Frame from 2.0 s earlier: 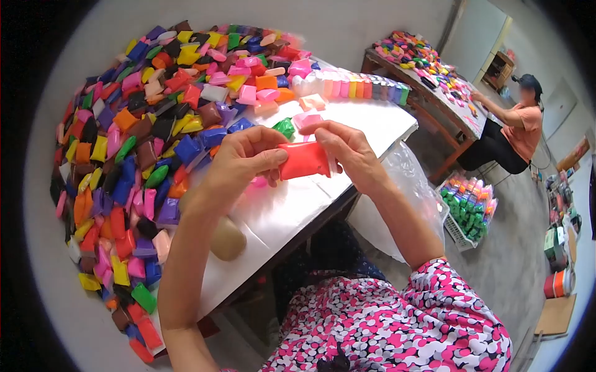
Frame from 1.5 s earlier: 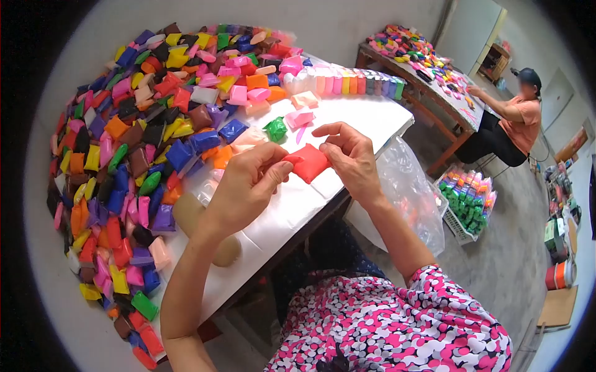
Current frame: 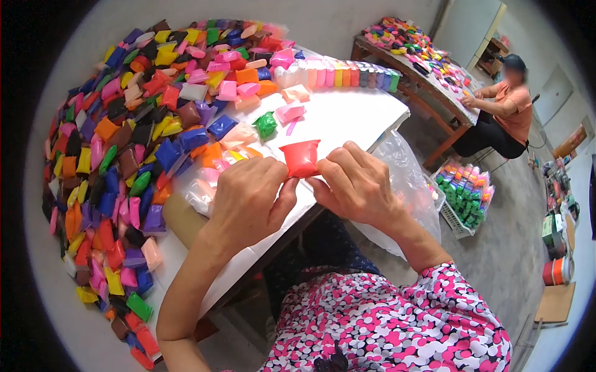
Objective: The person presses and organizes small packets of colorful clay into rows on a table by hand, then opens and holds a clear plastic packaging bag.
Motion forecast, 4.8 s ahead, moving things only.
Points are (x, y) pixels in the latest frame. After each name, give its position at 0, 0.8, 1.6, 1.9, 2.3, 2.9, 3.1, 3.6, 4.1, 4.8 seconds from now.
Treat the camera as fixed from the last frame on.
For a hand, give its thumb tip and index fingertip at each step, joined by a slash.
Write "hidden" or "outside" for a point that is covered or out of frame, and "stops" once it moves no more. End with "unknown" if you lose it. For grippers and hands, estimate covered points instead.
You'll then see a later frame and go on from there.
red clay packet: (301, 158) (304, 156) (277, 128) (258, 144) (261, 143) (262, 142) (263, 141) (260, 146) stops
left hand: (290, 181)/(281, 180) (284, 183)/(280, 187) (255, 157)/(238, 125) (264, 170)/(246, 128) (257, 169)/(244, 128) (253, 165)/(248, 133) (256, 166)/(248, 130) (250, 183)/(236, 125) (246, 171)/(240, 141) (255, 175)/(247, 151)
right hand: (318, 173)/(324, 168) (333, 187)/(342, 176) (279, 138)/(282, 117) (273, 156)/(268, 134) (275, 158)/(267, 135) (268, 170)/(268, 144) (272, 168)/(274, 140) (288, 168)/(274, 138) (223, 103)/(226, 101) (161, 120)/(152, 109)

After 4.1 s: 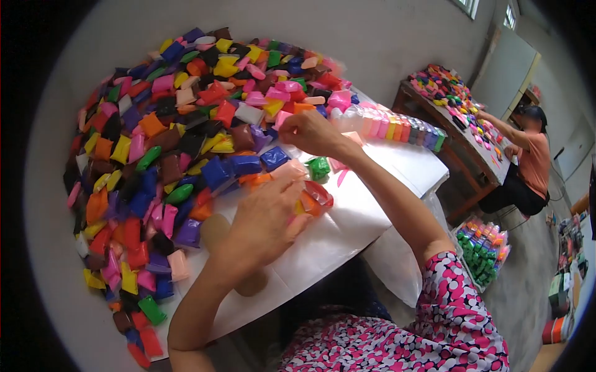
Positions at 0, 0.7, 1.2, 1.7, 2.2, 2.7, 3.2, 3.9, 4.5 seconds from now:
black clay packet: hidden (197, 119) (306, 141) (321, 209) (347, 197) (353, 208) (354, 208) (366, 222) (361, 228)
left hand: (304, 216)/(302, 186) (313, 223)/(307, 197) (293, 166)/(285, 168) (310, 179)/(311, 197) (315, 182)/(306, 194) (334, 220)/(325, 219) (336, 221)/(330, 222) (347, 239)/(338, 242) (345, 249)/(338, 257)
right hand: (283, 137)/(286, 135) (214, 135)/(205, 121) (319, 145)/(315, 139) (347, 224)/(349, 205) (364, 208)/(372, 210) (359, 224)/(370, 221) (363, 226)/(376, 221) (375, 237)/(386, 239) (373, 246)/(388, 248)

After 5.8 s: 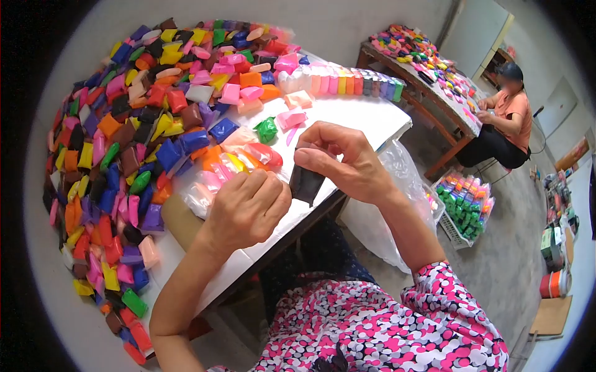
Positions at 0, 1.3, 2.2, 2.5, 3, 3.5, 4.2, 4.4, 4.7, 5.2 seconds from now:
black clay packet: (306, 181) (318, 182) (348, 252) (353, 248) (362, 206) (348, 198) (327, 177) stops
left hand: (278, 197)/(277, 192) (290, 200)/(294, 178) (327, 221)/(332, 223) (334, 221)/(335, 215) (353, 213)/(355, 215) (337, 204)/(341, 209) (326, 177)/(332, 184) stops
right hand: (299, 152)/(305, 158) (336, 166)/(337, 181) (360, 235)/(362, 241) (366, 230)/(367, 240) (370, 222)/(373, 214) (351, 225)/(359, 209) (334, 190)/(336, 180) stops

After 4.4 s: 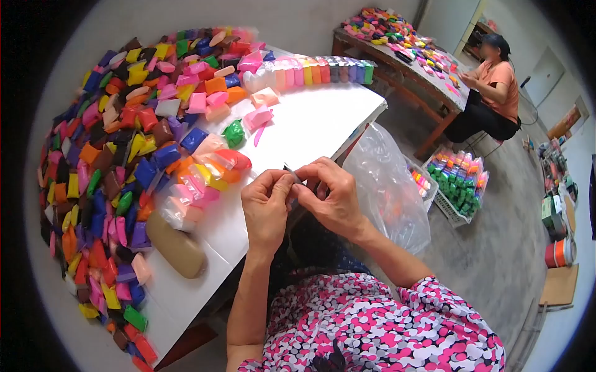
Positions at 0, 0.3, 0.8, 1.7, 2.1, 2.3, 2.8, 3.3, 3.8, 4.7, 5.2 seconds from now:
black clay packet: (290, 173) (290, 172) (290, 172) (304, 162) (300, 158) (302, 158) (306, 158) (311, 160) (311, 160) (274, 264) (260, 276)
pink plastic sculpting knife: (258, 137) (258, 137) (258, 137) (258, 137) (258, 137) (275, 136) (335, 151) (325, 167) (328, 172) (321, 110) (321, 110)
left hand: (289, 174)/(296, 180) (288, 173)/(295, 179) (291, 174)/(297, 179) (301, 160)/(300, 166) (300, 162)/(299, 167) (302, 162)/(301, 167) (308, 163)/(305, 168) (312, 166)/(308, 172) (311, 166)/(308, 170) (266, 275)/(265, 278) (244, 295)/(243, 293)
right hand: (298, 187)/(300, 175) (302, 182)/(300, 174) (301, 183)/(302, 175) (307, 137)/(310, 137) (274, 134)/(259, 133) (285, 133)/(279, 131) (343, 158)/(343, 148) (338, 179)/(338, 174) (340, 186)/(337, 174) (278, 162)/(277, 132) (280, 208)/(272, 171)

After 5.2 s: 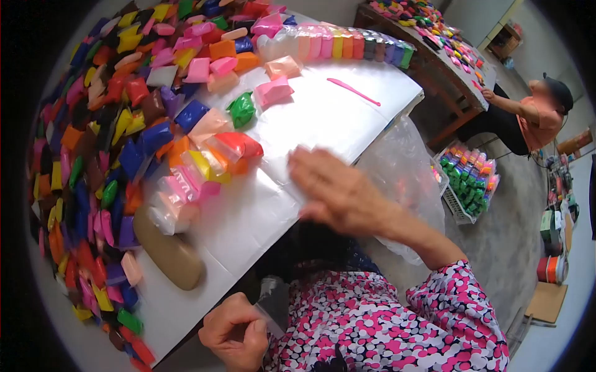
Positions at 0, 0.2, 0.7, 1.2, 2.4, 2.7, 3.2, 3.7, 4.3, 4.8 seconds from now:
black clay packet: (273, 302) (265, 315) (245, 320) (287, 279) (296, 222) (298, 227) (299, 225) (298, 217) (309, 208) (258, 115)
left hand: (255, 325)/(253, 323) (247, 334)/(245, 330) (228, 344)/(227, 335) (273, 276)/(277, 278) (282, 238)/(282, 239) (287, 234)/(285, 237) (286, 234)/(283, 242) (287, 233)/(283, 237) (290, 234)/(287, 223) (174, 167)/(172, 150)
right hand: (299, 216)/(292, 167) (306, 298)/(276, 258) (324, 186)/(331, 169) (301, 280)/(300, 267) (320, 199)/(339, 198) (318, 226)/(331, 228) (324, 229)/(335, 229) (319, 228)/(330, 227) (326, 217)/(299, 201) (255, 126)/(259, 106)

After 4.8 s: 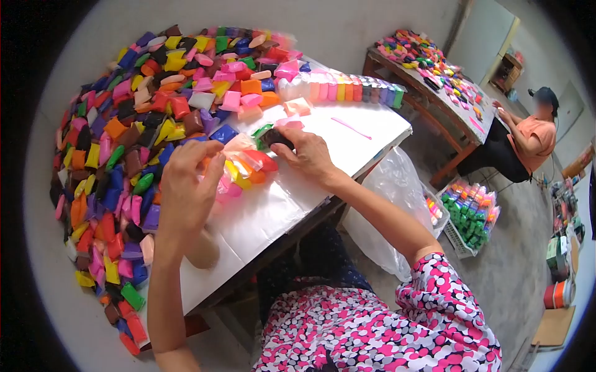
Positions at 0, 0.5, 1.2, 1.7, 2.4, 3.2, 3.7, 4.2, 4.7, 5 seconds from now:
black clay packet: (277, 139) (282, 152) (273, 148) (276, 156) stops
brown clay packet: (194, 123) (194, 123) (194, 123) (194, 123) (190, 125) (279, 167) (314, 221) (297, 215) stops
left hand: (221, 158)/(219, 149) (261, 174)/(257, 140) (268, 170)/(271, 127) (271, 176)/(279, 143) (271, 178)/(283, 143) (277, 236)/(262, 214) (307, 238)/(303, 234) (289, 230)/(291, 233) (288, 231)/(285, 240) (286, 232)/(281, 229)
right hand: (274, 148)/(278, 134) (288, 164)/(292, 155) (284, 162)/(282, 141) (286, 166)/(283, 149) (199, 133)/(187, 119) (286, 188)/(274, 148) (320, 239)/(312, 202) (316, 230)/(321, 214) (312, 230)/(320, 226) (308, 232)/(316, 228)

